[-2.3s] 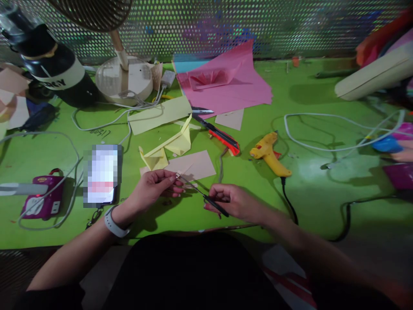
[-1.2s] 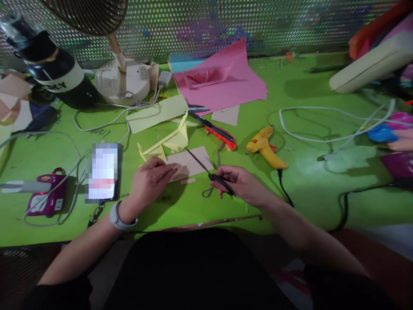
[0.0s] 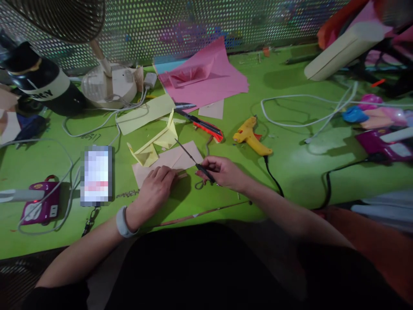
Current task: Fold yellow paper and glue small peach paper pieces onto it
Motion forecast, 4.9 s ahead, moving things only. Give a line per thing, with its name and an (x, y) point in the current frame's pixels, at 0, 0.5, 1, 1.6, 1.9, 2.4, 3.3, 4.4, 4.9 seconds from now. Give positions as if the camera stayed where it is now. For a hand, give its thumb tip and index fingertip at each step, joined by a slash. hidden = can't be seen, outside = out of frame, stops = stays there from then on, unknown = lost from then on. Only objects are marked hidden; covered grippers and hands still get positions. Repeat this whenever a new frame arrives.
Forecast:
black-handled scissors: (199, 166) (200, 161) (190, 163) (186, 164) (194, 157) (189, 177) (189, 182) stops
short peach paper strip: (181, 172) (180, 171) (181, 173) (180, 179) (172, 165) (164, 161) (165, 164) stops
left hand: (176, 178)/(175, 175) (174, 178)/(176, 173) (171, 182)/(178, 176) (181, 184)/(180, 189) (171, 173)/(172, 175) (161, 163)/(163, 166) (164, 168)/(165, 171) stops
right hand: (193, 177)/(203, 174) (194, 169)/(198, 168) (183, 171)/(184, 146) (183, 179)/(179, 152) (189, 171)/(187, 154) (185, 195)/(184, 184) (183, 199)/(183, 186) (182, 197)/(184, 188) (181, 196)/(183, 189)

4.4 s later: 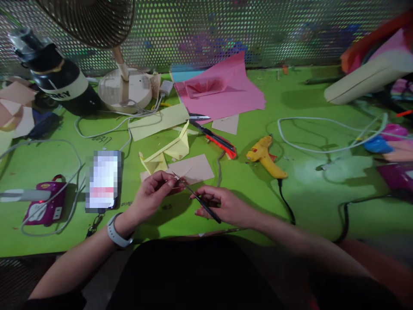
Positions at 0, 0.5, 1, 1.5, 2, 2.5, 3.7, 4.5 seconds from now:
black-handled scissors: (199, 200) (199, 200) (199, 198) (228, 172) (225, 176) stops
folded yellow paper model: (166, 150) (166, 150) (166, 150) (166, 150) (166, 150) (165, 148) (179, 125) (181, 145)
short peach paper strip: (177, 180) (177, 180) (178, 185) (185, 191) (192, 196) stops
left hand: (176, 182)/(176, 184) (176, 182)/(176, 183) (179, 181)/(175, 185) (194, 205)/(196, 201) (167, 184)/(167, 172) (144, 160)/(143, 159) (144, 143)/(136, 128) (149, 154)/(147, 155)
right hand: (193, 216)/(193, 204) (192, 215)/(192, 204) (193, 210)/(191, 202) (222, 182)/(225, 170) (224, 182)/(230, 177) (205, 156)/(205, 146) (225, 121)/(224, 106) (229, 135)/(218, 128)

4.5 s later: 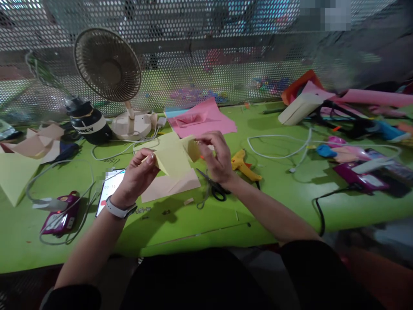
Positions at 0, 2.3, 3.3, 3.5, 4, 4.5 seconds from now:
folded yellow paper model: (174, 153) (151, 152) (153, 154) stops
left hand: (154, 155)/(152, 161) (139, 161)/(141, 165) (151, 172)/(145, 159) (155, 171)/(151, 162) (170, 182)/(174, 179) (169, 181)/(173, 182)
right hand: (202, 144)/(197, 142) (186, 178)/(181, 172) (176, 177)/(176, 178) (176, 175)/(177, 177) (170, 179)/(171, 179) (171, 182)/(171, 180)

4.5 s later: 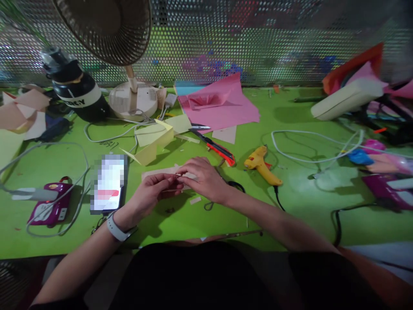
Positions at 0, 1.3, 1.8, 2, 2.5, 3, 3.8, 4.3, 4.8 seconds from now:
folded yellow paper model: (152, 142) (152, 142) (152, 142) (152, 142) (152, 142) (152, 142) (152, 142) (153, 145) (167, 150)
yellow hot glue gun: (260, 164) (262, 162) (235, 162) (206, 172) (205, 173) (207, 173) (207, 173) (205, 175) (207, 178)
tiny peach paper piece: (178, 176) (172, 170) (171, 172) (170, 169) (172, 171) (174, 173) (168, 175) hidden hidden
left hand: (176, 179)/(180, 179) (174, 172)/(177, 169) (170, 174)/(175, 170) (168, 173)/(171, 169) (169, 173)/(171, 170) (173, 175)/(175, 172) (166, 174)/(166, 173) (144, 162)/(142, 158) (156, 171)/(153, 166)
right hand: (177, 178)/(177, 176) (265, 172)/(268, 157) (231, 179)/(229, 171) (206, 186)/(198, 176) (199, 185)/(195, 177) (201, 185)/(200, 177) (201, 185)/(198, 177) (200, 187)/(198, 182) (195, 190)/(198, 183)

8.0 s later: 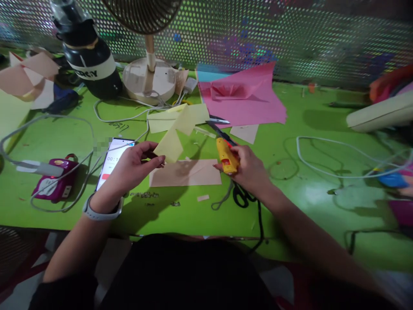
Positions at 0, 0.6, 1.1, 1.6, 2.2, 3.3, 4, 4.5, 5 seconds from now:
tiny peach paper piece: (188, 159) (188, 159) (188, 159) (188, 159) (188, 159) (188, 159) (188, 159) (188, 159) (187, 146)
right hand: (215, 167)/(226, 153) (188, 164)/(187, 163) (188, 163)/(185, 162) (188, 163)/(185, 161) (189, 162)/(187, 163) (197, 158)/(192, 155) (195, 169)/(191, 155) (190, 150)/(189, 148) (188, 148)/(189, 148)

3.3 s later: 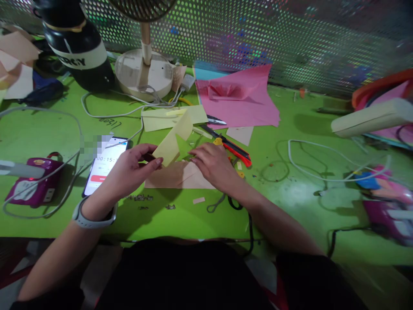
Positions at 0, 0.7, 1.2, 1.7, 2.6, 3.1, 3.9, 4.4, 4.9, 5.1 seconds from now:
folded yellow paper model: (173, 140) (174, 141) (173, 141) (173, 142) (180, 143) (180, 144) (182, 144) (184, 139) stops
tiny peach paper piece: (184, 162) (184, 162) (184, 162) (184, 148) (168, 160) (166, 161) (173, 160) stops
left hand: (165, 162)/(165, 154) (166, 162)/(165, 155) (164, 162)/(164, 155) (164, 162)/(164, 156) (171, 167)/(170, 163) (172, 169)/(171, 164) (169, 166)/(173, 163) (173, 166)/(175, 161) stops
right hand: (193, 160)/(188, 157) (192, 172)/(187, 156) (186, 151)/(185, 149) (184, 148)/(185, 149) (172, 159)/(171, 162) (170, 162)/(168, 163) (177, 161)/(176, 162) (173, 162)/(176, 161) stops

